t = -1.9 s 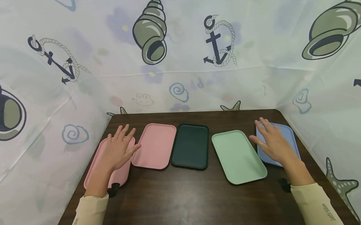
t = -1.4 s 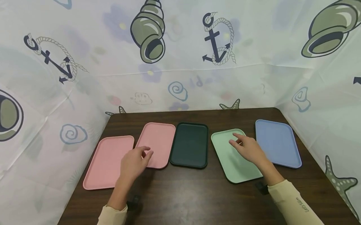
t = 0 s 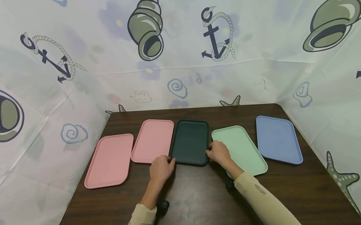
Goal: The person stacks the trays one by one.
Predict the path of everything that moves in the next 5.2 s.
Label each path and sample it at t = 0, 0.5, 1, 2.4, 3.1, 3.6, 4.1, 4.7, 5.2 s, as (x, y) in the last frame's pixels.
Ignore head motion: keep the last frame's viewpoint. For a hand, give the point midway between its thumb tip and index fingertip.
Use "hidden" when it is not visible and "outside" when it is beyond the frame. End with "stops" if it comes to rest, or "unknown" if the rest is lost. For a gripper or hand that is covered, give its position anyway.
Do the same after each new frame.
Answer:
dark green tray: (190, 142) (193, 140) (193, 135) (198, 126) stops
light green tray: (240, 150) (240, 150) (240, 150) (240, 150) (240, 150) (240, 150) (238, 151) (227, 156) (202, 158)
left hand: (169, 159) (172, 157) (173, 153) (175, 159) (210, 166) (222, 169) (218, 168) (203, 173) (180, 177)
right hand: (204, 153) (204, 145) (206, 141) (224, 137) (254, 146) (250, 147) (254, 153) (241, 158) (216, 158)

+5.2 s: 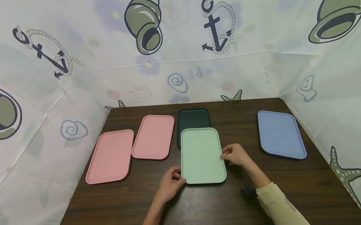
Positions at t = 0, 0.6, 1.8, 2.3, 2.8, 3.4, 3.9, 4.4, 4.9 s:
light green tray: (202, 155) (196, 147) (195, 134) (196, 131) (196, 128) (193, 122) stops
left hand: (180, 173) (172, 162) (172, 145) (172, 141) (172, 138) (169, 140) (135, 139) (134, 138) (133, 142)
right hand: (217, 154) (209, 147) (207, 133) (207, 130) (206, 129) (208, 128) (178, 150) (164, 155) (166, 154)

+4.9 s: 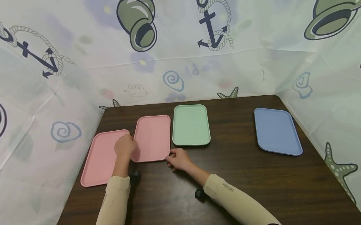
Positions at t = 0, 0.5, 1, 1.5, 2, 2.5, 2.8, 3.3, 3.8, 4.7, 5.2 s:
pink tray: (152, 139) (152, 145) (153, 149) (176, 153) (188, 155) (192, 151) (191, 147) (192, 139) (192, 135) (191, 127) (191, 125)
left hand: (128, 143) (128, 151) (129, 159) (151, 159) (162, 159) (167, 154) (167, 151) (168, 148) (168, 144) (168, 135) (168, 132)
right hand: (163, 154) (167, 157) (172, 162) (194, 170) (205, 174) (209, 169) (208, 165) (207, 156) (206, 150) (205, 140) (204, 138)

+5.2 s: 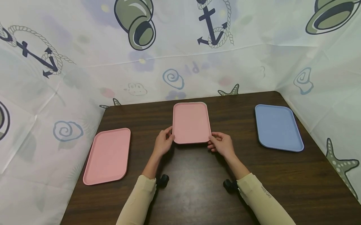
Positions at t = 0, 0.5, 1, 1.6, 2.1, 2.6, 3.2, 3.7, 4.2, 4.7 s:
pink tray: (192, 122) (192, 119) (194, 119) (201, 117) stops
blue tray: (279, 128) (279, 128) (279, 128) (279, 128) (279, 128) (279, 128) (279, 127) (280, 128) (278, 131) (260, 132)
left hand: (169, 130) (169, 130) (169, 132) (174, 145) (208, 156) (243, 146) (256, 143) (255, 143) (251, 141) (234, 145)
right hand: (205, 135) (205, 134) (205, 135) (227, 137) (278, 127) (296, 129) (294, 131) (296, 136) (292, 140) (274, 139)

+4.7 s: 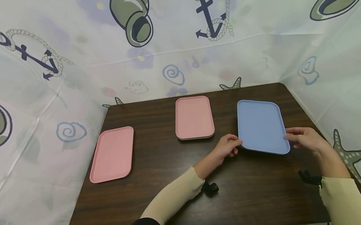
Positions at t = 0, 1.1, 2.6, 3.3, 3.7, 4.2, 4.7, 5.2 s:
blue tray: (262, 126) (200, 150) (197, 140) (195, 135) (196, 132) (196, 128) (196, 125) (195, 122)
left hand: (236, 140) (173, 173) (171, 160) (170, 154) (171, 150) (172, 145) (172, 141) (172, 138)
right hand: (278, 133) (217, 153) (212, 143) (209, 139) (210, 135) (210, 131) (209, 127) (209, 125)

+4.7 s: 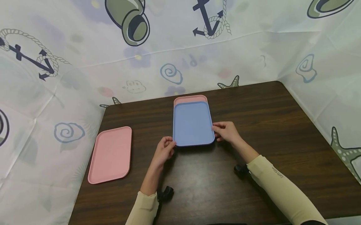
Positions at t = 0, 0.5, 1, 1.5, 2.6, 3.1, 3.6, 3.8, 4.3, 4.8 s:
blue tray: (193, 124) (193, 121) (193, 117) (192, 115) stops
left hand: (170, 140) (170, 137) (171, 133) (170, 132) (170, 132) (171, 131) (166, 139) (155, 147) (98, 170) (82, 175)
right hand: (207, 126) (207, 124) (207, 120) (207, 120) (207, 121) (207, 121) (205, 119) (194, 122) (155, 158) (132, 168)

